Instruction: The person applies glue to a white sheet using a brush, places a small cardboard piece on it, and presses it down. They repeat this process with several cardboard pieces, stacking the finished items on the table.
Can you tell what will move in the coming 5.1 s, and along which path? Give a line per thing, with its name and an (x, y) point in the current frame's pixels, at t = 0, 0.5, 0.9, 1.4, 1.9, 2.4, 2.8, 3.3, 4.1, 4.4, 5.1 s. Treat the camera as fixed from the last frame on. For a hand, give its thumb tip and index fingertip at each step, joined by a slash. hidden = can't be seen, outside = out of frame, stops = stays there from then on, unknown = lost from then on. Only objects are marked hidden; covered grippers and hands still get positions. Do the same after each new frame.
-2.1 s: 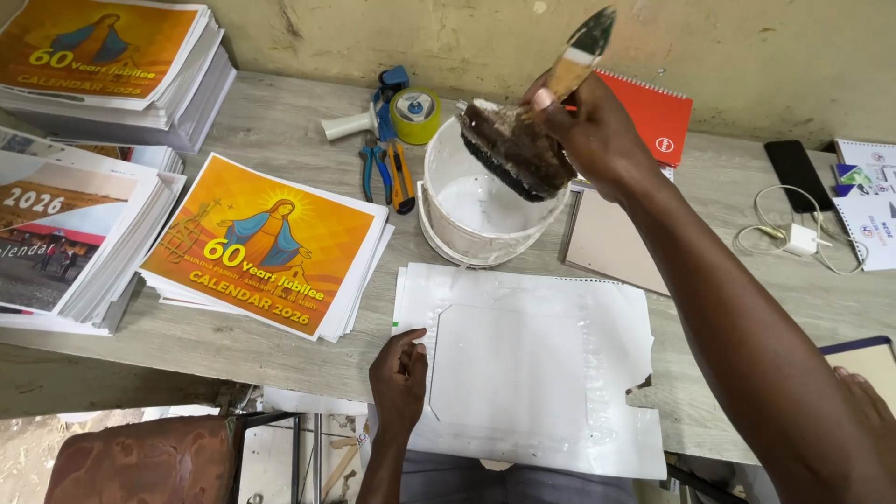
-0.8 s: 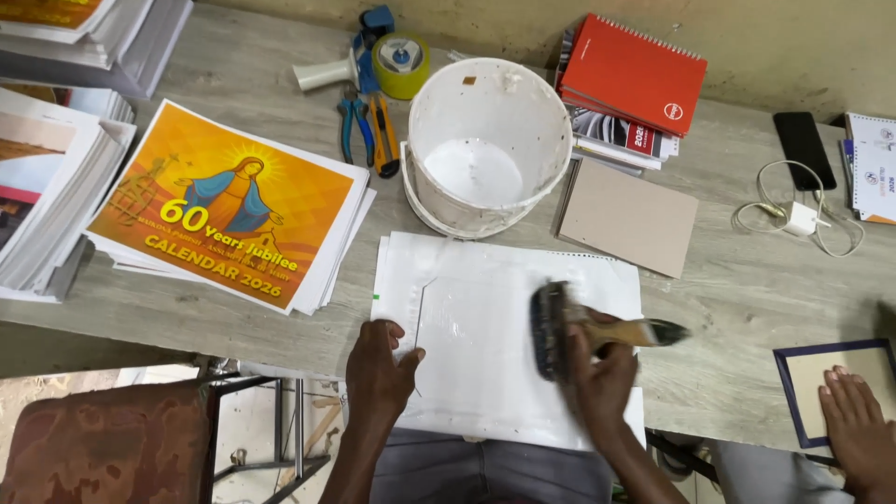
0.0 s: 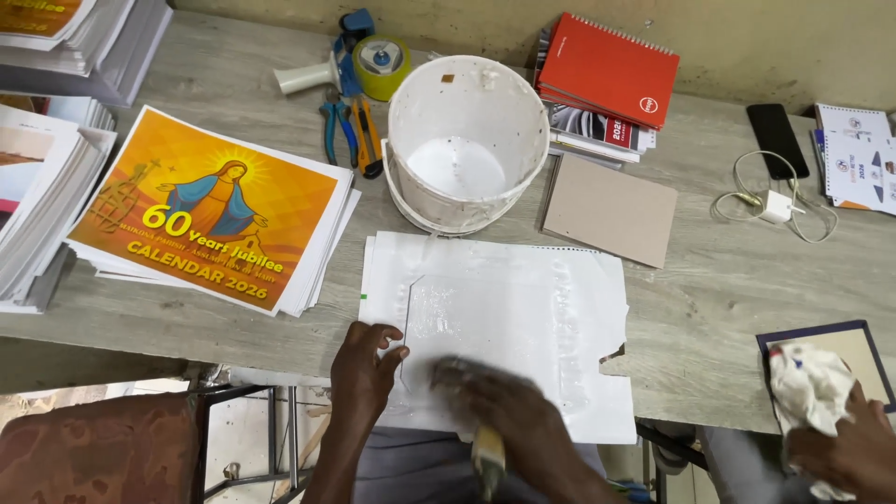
wide glue brush: (479, 413) (434, 398) (451, 309) (605, 303) (573, 375) (454, 467) (626, 259) (510, 232) stops
brown cardboard piece: (610, 210) (610, 210) (610, 210) (610, 210) (610, 210) (610, 210) (610, 210) (610, 210) (632, 200) (612, 359) (535, 354)
left hand: (402, 347)/(401, 340) (362, 327)/(370, 313) (419, 362)/(376, 311) (413, 341)/(375, 308) (410, 333)/(385, 309) (409, 331)/(383, 310) (367, 319)/(356, 299) (368, 323)/(363, 305) (366, 324)/(363, 305) (564, 377)/(541, 325) (426, 336)/(424, 305)
right hand: (480, 429)/(466, 405) (428, 402)/(409, 386) (444, 318)/(441, 302) (587, 299)/(614, 316) (574, 349)/(556, 331) (451, 469)/(429, 462) (612, 272)/(615, 260) (556, 216)/(565, 202) (709, 214)/(694, 207) (689, 354)/(690, 344) (598, 364)/(613, 344)

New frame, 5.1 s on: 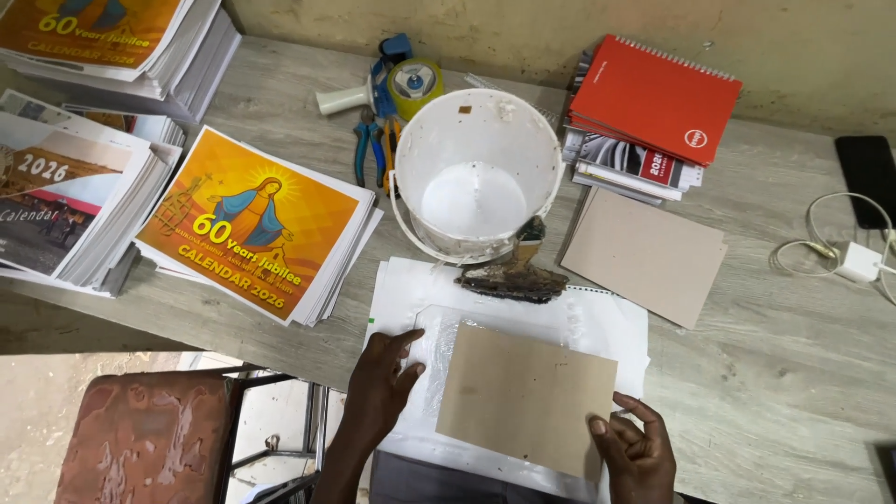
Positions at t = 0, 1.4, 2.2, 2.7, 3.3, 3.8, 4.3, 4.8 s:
brown cardboard piece: (526, 399) (477, 375) stops
right hand: (594, 420)/(618, 400) (542, 398)/(550, 373) stops

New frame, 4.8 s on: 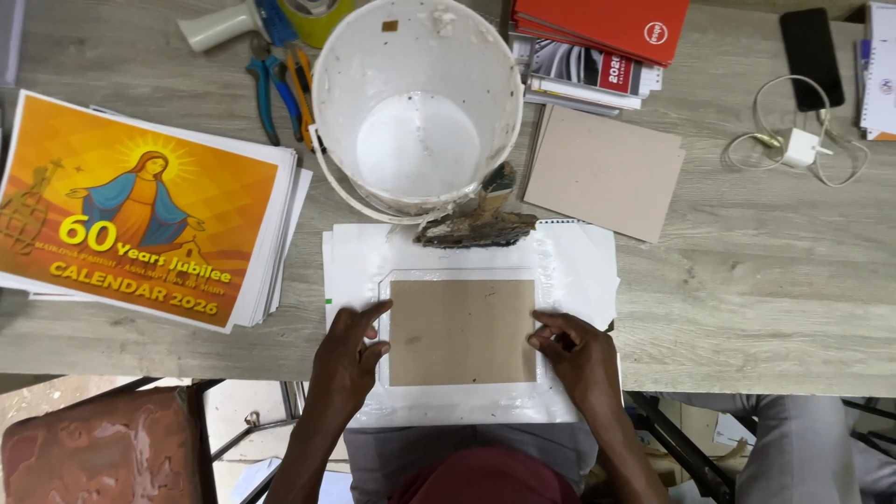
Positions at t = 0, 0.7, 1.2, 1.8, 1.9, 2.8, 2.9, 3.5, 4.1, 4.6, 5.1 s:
brown cardboard piece: (462, 332) (463, 332) (464, 333) (463, 331) (463, 331) (463, 331) (463, 331) (463, 331) (463, 331) (467, 336) (681, 319)
white cover sheet with navy printed front: (462, 332) (462, 332) (462, 332) (462, 332) (462, 332) (462, 332) (462, 332) (462, 332) (465, 341) (467, 336) (681, 319)
left hand: (384, 341)/(388, 304) (384, 339)/(388, 305) (380, 346)/(390, 308) (463, 347)/(468, 324) (466, 348)/(469, 326) (424, 404)/(448, 376) (428, 409)/(448, 378) (427, 397)/(449, 374) (435, 460)/(452, 464) (440, 407)/(449, 395) (440, 389)/(449, 383)
right hand: (530, 340)/(534, 314) (529, 339)/(533, 313) (532, 341)/(536, 316) (477, 344)/(479, 328) (476, 349)/(479, 329) (446, 401)/(449, 372) (447, 400)/(448, 372) (467, 390)/(455, 381) (452, 396)/(444, 395) (465, 409)/(461, 401) (759, 385)/(749, 373)

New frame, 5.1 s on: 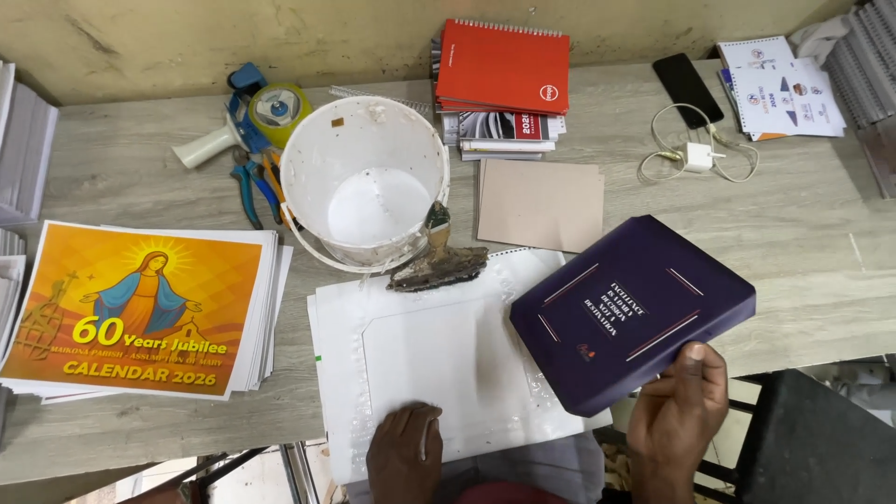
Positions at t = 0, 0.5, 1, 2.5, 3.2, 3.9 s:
wide glue brush: (438, 256) (438, 256) (429, 256) (513, 254) (407, 303) (558, 360)
brown cardboard piece: (633, 314) (749, 270) (705, 292) stops
white cover sheet with navy printed front: (633, 314) (749, 270) (705, 292) stops
left hand: (431, 420)/(439, 411) (384, 398)/(387, 381) (324, 374)/(324, 359) (336, 378)/(329, 355) (378, 387)/(332, 350) (374, 382)/(340, 356)
right hand: (696, 348)/(689, 342) (700, 292)/(694, 290) (430, 276)/(461, 262) (505, 255)/(510, 226) (386, 314)/(392, 302) (540, 368)/(550, 357)

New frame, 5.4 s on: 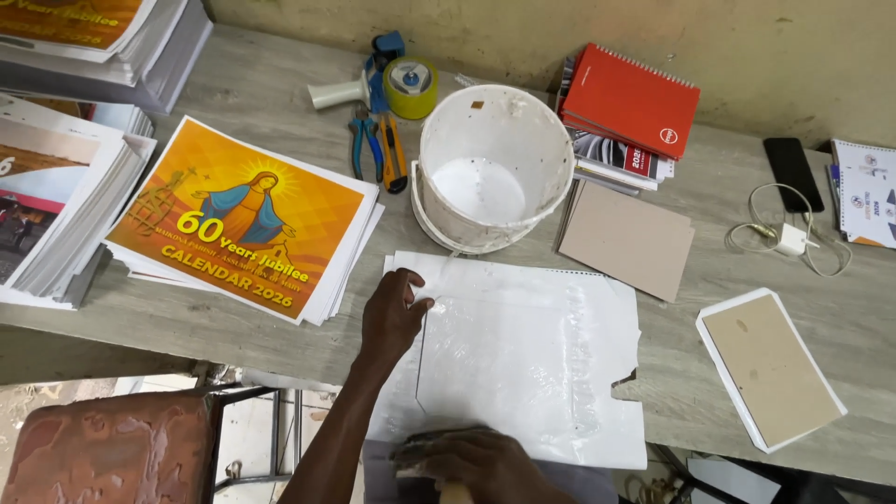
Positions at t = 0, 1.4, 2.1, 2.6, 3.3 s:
wide glue brush: (448, 473) (515, 466) (515, 277) (524, 262) (524, 262)
brown cardboard piece: (627, 239) (627, 239) (627, 239) (627, 239) (614, 354)
left hand: (430, 302)/(420, 288) (427, 353)/(410, 327) (419, 341)/(403, 319) (413, 340)/(407, 327) (535, 409)/(505, 352)
right hand: (436, 478)/(419, 466) (509, 498)/(496, 461) (521, 287)/(516, 289) (599, 269)/(617, 240) (670, 393)/(689, 416)

